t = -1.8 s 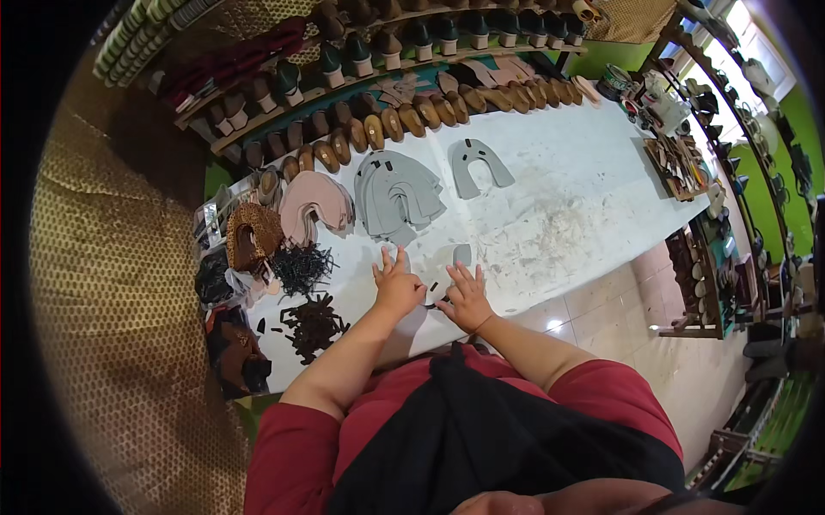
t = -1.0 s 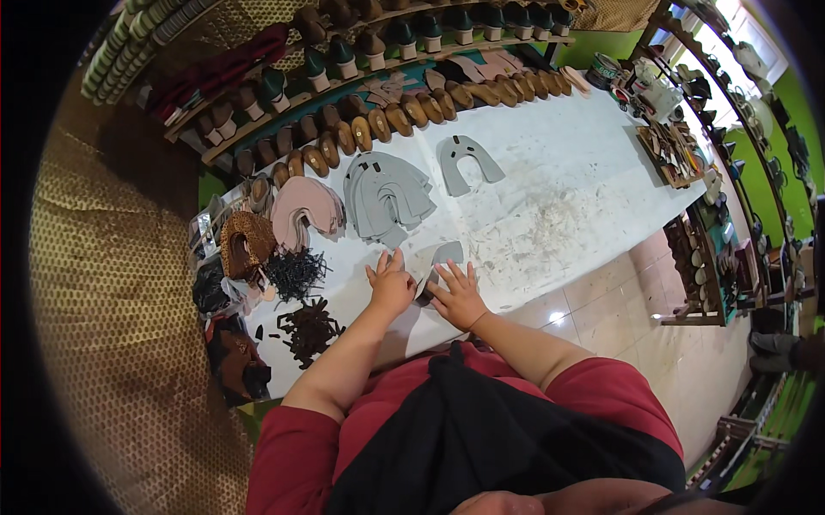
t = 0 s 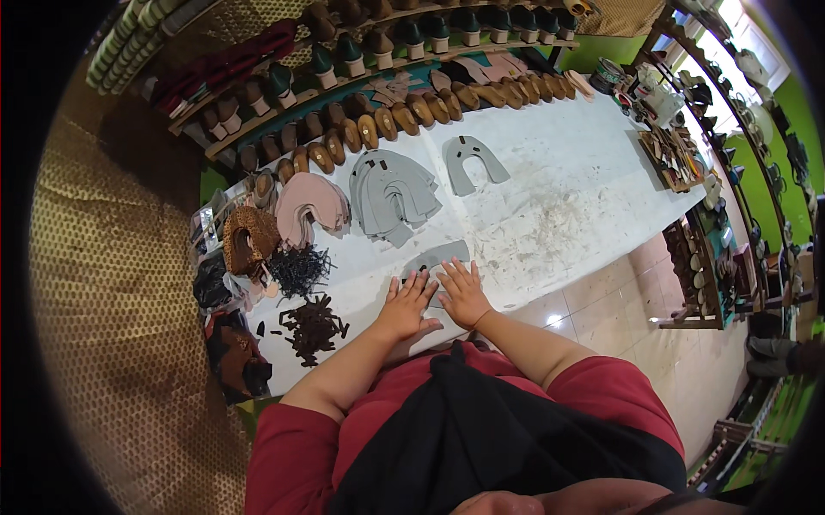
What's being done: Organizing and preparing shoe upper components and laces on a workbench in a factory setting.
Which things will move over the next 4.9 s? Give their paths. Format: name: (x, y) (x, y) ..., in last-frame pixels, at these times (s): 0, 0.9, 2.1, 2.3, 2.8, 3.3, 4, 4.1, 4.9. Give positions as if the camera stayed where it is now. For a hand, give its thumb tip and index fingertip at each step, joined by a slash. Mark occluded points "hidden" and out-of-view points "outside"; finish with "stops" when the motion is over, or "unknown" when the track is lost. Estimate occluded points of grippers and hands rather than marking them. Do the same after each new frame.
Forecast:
grey U-shaped shoe upper: (432, 268) (423, 271) (486, 200) (485, 180) (460, 156) (467, 155) stops
grey U-shaped shoe upper: hidden hidden hidden hidden hidden hidden (393, 196) (392, 204) (401, 317)
left hand: (438, 322)/(433, 282) (333, 360)/(306, 332) (409, 296)/(369, 267) (413, 303)/(367, 268) unknown
right hand: (441, 298)/(438, 275) (422, 302)/(417, 267) (492, 193)/(489, 189) (492, 170)/(489, 166) (454, 146)/(453, 140) (389, 180)/(381, 166) (399, 188)/(394, 183) (402, 191)/(396, 185) (393, 300)/(377, 279)

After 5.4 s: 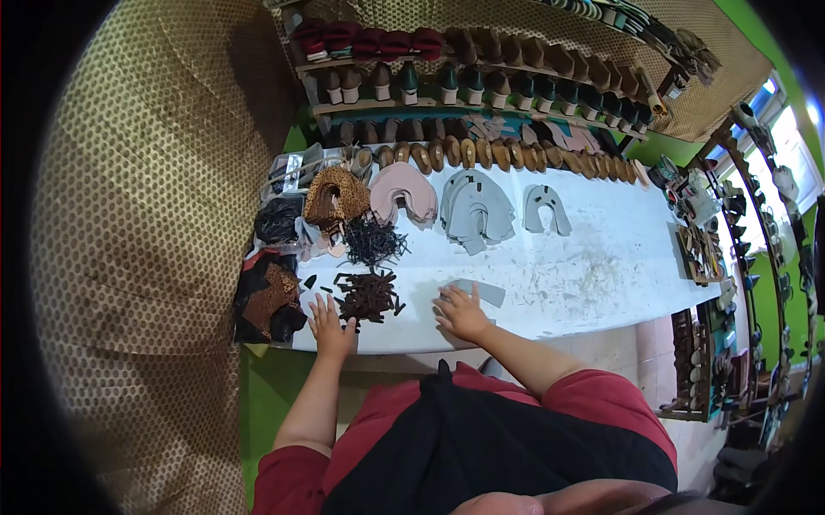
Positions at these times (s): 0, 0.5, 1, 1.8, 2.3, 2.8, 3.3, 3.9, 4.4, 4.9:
short dark strip: hidden (395, 295) (466, 292) (458, 293) (459, 293) (457, 294) hidden hidden hidden hidden
right hand: (438, 322)/(434, 301) (402, 316)/(401, 316) (472, 286)/(473, 284) (471, 300)/(465, 289) (467, 304)/(463, 290) (468, 314)/(461, 291) (467, 314)/(460, 295) (465, 311)/(458, 294) (468, 308)/(463, 295) (473, 303)/(467, 291)

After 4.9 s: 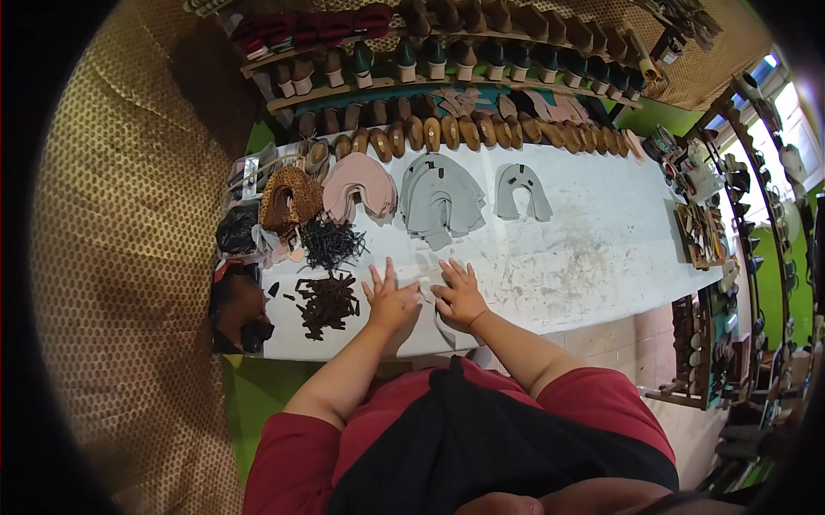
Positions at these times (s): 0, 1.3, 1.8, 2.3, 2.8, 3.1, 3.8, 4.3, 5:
grey U-shaped shoe upper: (429, 304) (423, 290) (419, 295) (417, 296) (416, 296) (421, 295) (413, 299) (425, 297) (407, 305)
left hand: (417, 299)/(418, 286) (410, 295)/(410, 297) (406, 296)/(405, 296) (403, 294)/(401, 295) (402, 293)/(398, 296) (402, 287)/(394, 293) (393, 296)/(389, 297) (424, 318)/(418, 284) (343, 319)/(317, 293)
right hand: (440, 302)/(434, 289) (443, 293)/(437, 280) (436, 312)/(421, 302) (431, 318)/(424, 299) (431, 316)/(423, 295) (438, 298)/(436, 280) (436, 326)/(438, 321) (438, 328)/(442, 301) (433, 315)/(439, 292)

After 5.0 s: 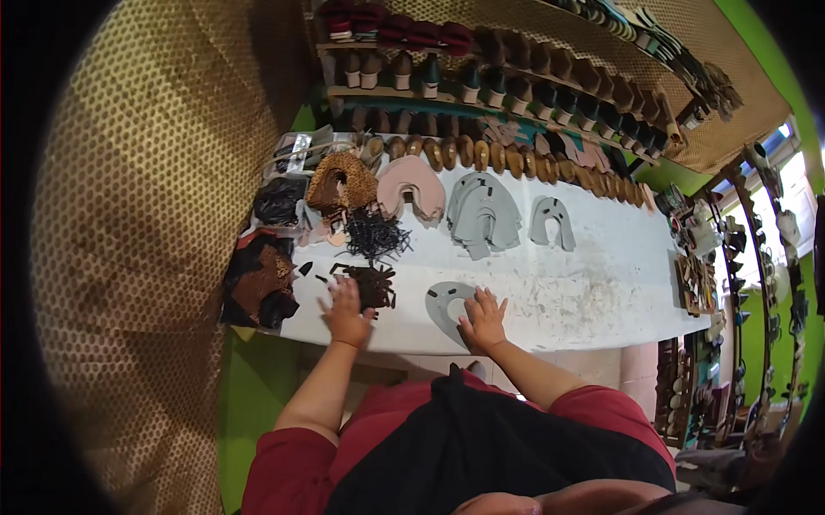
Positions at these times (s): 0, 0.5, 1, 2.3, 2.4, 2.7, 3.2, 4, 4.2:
grey U-shaped shoe upper: (443, 305) (444, 303) (444, 303) (444, 303) (444, 303) (444, 303) (450, 305) (490, 299) (540, 290)
short dark strip: hidden hidden hidden (449, 304) (446, 304) (462, 302) (528, 296) (546, 270) (550, 266)
right hand: (460, 321)/(467, 300) (386, 322)/(387, 316) (393, 324)/(389, 316) (444, 311)/(449, 310) (445, 311)/(448, 312) (464, 309)/(465, 308) (529, 301)/(531, 301) (549, 277)/(550, 274) (552, 272)/(552, 268)

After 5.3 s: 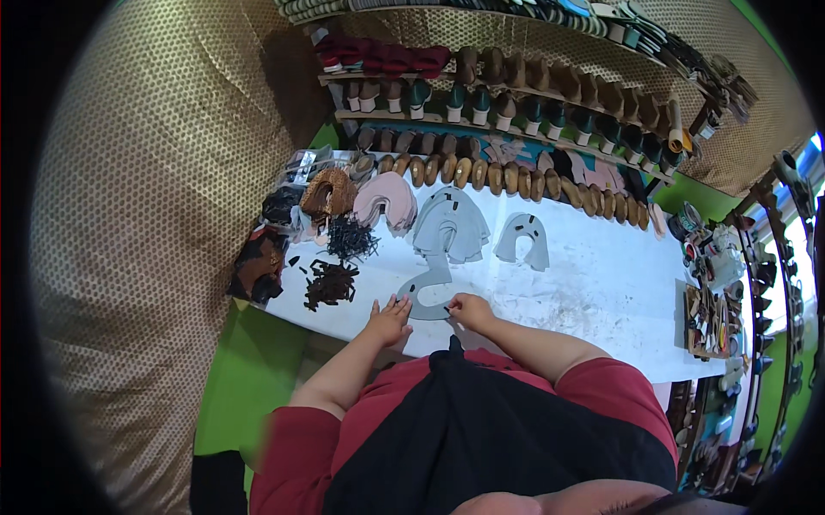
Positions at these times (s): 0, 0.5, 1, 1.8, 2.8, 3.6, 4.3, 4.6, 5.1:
short dark strip: (447, 309) (415, 307) (414, 306) (415, 304) (426, 311) (431, 304) (419, 302) (414, 303) (411, 303)
right hand: (451, 312)/(453, 307) (422, 311)/(424, 308) (425, 314)/(426, 309) (429, 333)/(418, 312) (437, 326)/(431, 317) (441, 324)/(445, 318) (440, 310)/(434, 299) (438, 313)/(426, 296) (441, 318)/(433, 295)

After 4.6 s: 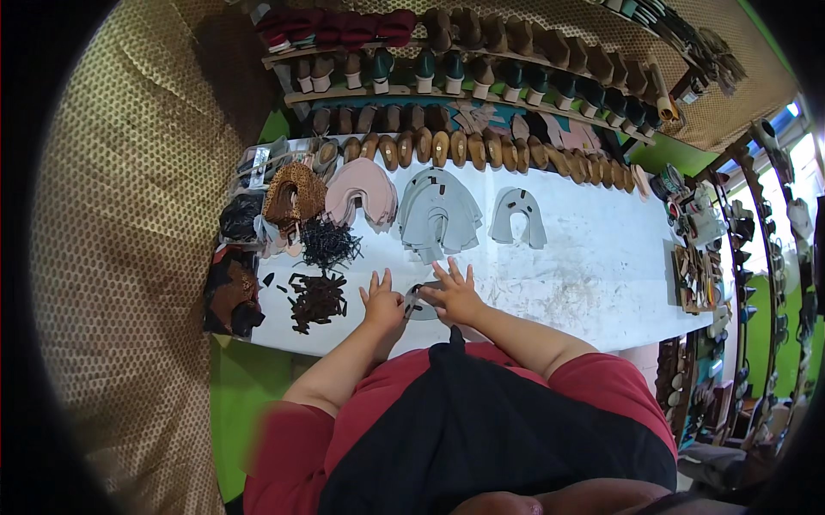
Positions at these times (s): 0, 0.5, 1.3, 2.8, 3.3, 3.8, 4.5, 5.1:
grey U-shaped shoe upper: (420, 300) (422, 304) (418, 314) (418, 314) (418, 314) (418, 314) (388, 322) (372, 326)
left hand: (404, 305)/(402, 306) (405, 299)/(400, 292) (407, 294)/(392, 267) (397, 326)/(398, 304) (416, 316)/(403, 287) (403, 324)/(390, 294) (315, 336)/(291, 308) (318, 337)/(302, 308)
right hand: (439, 308)/(423, 293) (442, 313)/(430, 291) (457, 311)/(452, 284) (456, 319)/(453, 316) (454, 323)/(444, 303) (455, 322)/(442, 298) (412, 334)/(400, 304) (409, 328)/(416, 305)

